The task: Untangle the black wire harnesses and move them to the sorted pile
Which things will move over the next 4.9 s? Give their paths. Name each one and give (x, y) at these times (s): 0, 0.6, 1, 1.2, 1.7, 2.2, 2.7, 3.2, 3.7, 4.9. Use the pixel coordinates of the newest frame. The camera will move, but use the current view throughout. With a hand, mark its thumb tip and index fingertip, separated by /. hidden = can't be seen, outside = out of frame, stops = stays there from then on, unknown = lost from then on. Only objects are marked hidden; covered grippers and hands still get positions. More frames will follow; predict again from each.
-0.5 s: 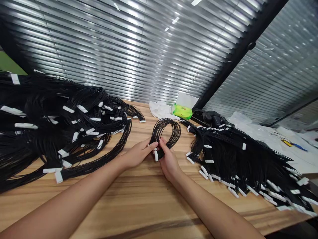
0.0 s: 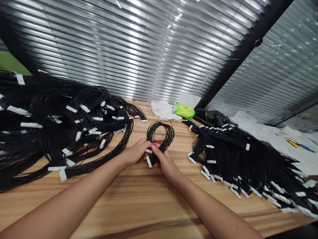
black wire harness with white connectors: (161, 133) (158, 132) (156, 133) (151, 134) (148, 132) (140, 129) (138, 128) (138, 128) (138, 129) (156, 126)
left hand: (154, 144)/(163, 143) (156, 143)/(164, 144) (156, 154)/(162, 154) (154, 159)/(167, 150) (154, 152)/(164, 144) (148, 144)/(155, 132) (150, 145)/(153, 133) (149, 146)/(154, 133) (148, 148)/(156, 130) (156, 136)/(150, 138)
right hand: (151, 145)/(147, 147) (159, 138)/(152, 144) (160, 139)/(159, 150) (156, 142)/(156, 154) (156, 141)/(154, 153) (152, 150)/(149, 153) (153, 147)/(152, 150) (153, 146)/(150, 149) (151, 149)/(147, 153) (164, 141)/(160, 147)

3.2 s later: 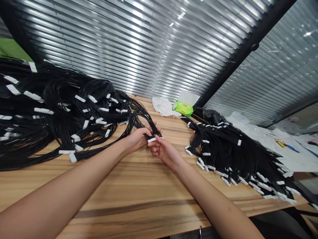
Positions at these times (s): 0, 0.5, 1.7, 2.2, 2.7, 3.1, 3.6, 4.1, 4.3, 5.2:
black wire harness with white connectors: (142, 119) (141, 120) (158, 118) (162, 117) (155, 116) (157, 118) (163, 118) (164, 119) (164, 120) (161, 118)
left hand: (151, 136)/(156, 125) (149, 138)/(157, 123) (158, 127)/(152, 130) (135, 114)/(132, 121) (148, 118)/(147, 121) (147, 123)/(141, 132) (151, 127)/(154, 128) (158, 129)/(157, 131) (158, 129)/(157, 130) (142, 116)/(143, 120)
right hand: (155, 135)/(151, 139) (153, 138)/(149, 142) (165, 132)/(161, 137) (167, 132)/(164, 136) (163, 139)/(159, 145) (164, 135)/(160, 143) (167, 132)/(163, 138) stops

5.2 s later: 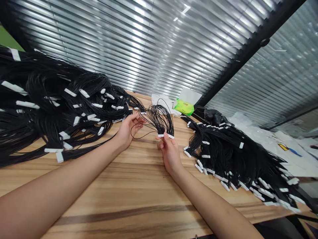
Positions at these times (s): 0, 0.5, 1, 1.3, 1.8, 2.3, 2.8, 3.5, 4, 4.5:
black wire harness with white connectors: (159, 117) (150, 116) (152, 117) (158, 116) (149, 119) stops
left hand: (138, 114)/(139, 118) (142, 115)/(143, 116) (154, 126)/(154, 125) (156, 139)/(160, 131) (152, 123)/(152, 122) (154, 129)/(155, 129) (154, 129)/(156, 129) (155, 128)/(156, 128) (154, 127)/(153, 125) (161, 133)/(158, 137)
right hand: (165, 132)/(162, 138) (160, 140)/(155, 146) (162, 139)/(159, 146) (166, 133)/(164, 139) (158, 137)/(155, 143) (158, 138)/(153, 142) (158, 138)/(155, 143) (157, 138)/(154, 144) (158, 137)/(155, 144) (155, 139)/(151, 147)

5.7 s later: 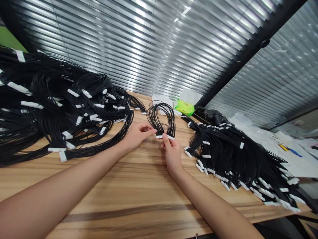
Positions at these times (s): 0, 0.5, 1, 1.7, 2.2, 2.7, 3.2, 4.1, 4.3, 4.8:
black wire harness with white connectors: (161, 116) (165, 117) (162, 117) (162, 115) (161, 115) (146, 121) (150, 121) (148, 122) (160, 117) (148, 121)
left hand: (158, 131)/(155, 133) (155, 124)/(154, 126) (156, 127)/(153, 131) (148, 124)/(147, 122) (147, 121)/(144, 117) (148, 121)/(149, 115) (158, 131)/(160, 133) (155, 130)/(156, 126) (153, 122)/(156, 123) (150, 121)/(150, 121)
right hand: (164, 134)/(160, 135) (168, 132)/(164, 136) (165, 133)/(160, 136) (165, 137)/(160, 139) (164, 137)/(160, 140) (157, 143)/(152, 147) (164, 142)/(162, 151) (164, 141)/(164, 152) (169, 135)/(168, 142) (161, 139)/(161, 148)

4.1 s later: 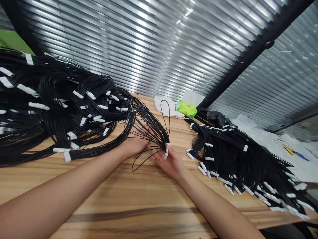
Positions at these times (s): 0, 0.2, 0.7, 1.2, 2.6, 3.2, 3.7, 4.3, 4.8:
black wire harness with white connectors: (151, 123) (162, 119) (151, 122) (149, 123) (152, 123) (160, 118) (169, 117) (169, 117) (166, 117)
left hand: (158, 131)/(159, 127) (156, 123)/(159, 124) (153, 123)/(153, 122) (158, 125)/(157, 129) (155, 123)/(154, 126) (157, 127)/(156, 131) (156, 126)/(154, 133) (159, 132)/(160, 132) (159, 133)/(156, 135)
right hand: (167, 143)/(167, 154) (172, 136)/(170, 144) (164, 141)/(163, 149) (160, 142)/(156, 148) (160, 140)/(156, 147) (166, 137)/(162, 144) (173, 133)/(166, 138) (171, 134)/(167, 140) (168, 137)/(162, 138)

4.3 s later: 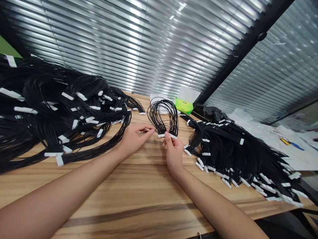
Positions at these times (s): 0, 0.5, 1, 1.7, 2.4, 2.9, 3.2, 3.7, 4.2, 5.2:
left hand: (154, 131)/(155, 131) (154, 131)/(152, 134) (150, 126)/(147, 128) (140, 128)/(142, 114) (143, 123)/(147, 118) (140, 123)/(147, 120) (146, 123)/(147, 118) (152, 129)/(153, 128) (154, 133)/(156, 133) (156, 135)/(157, 135)

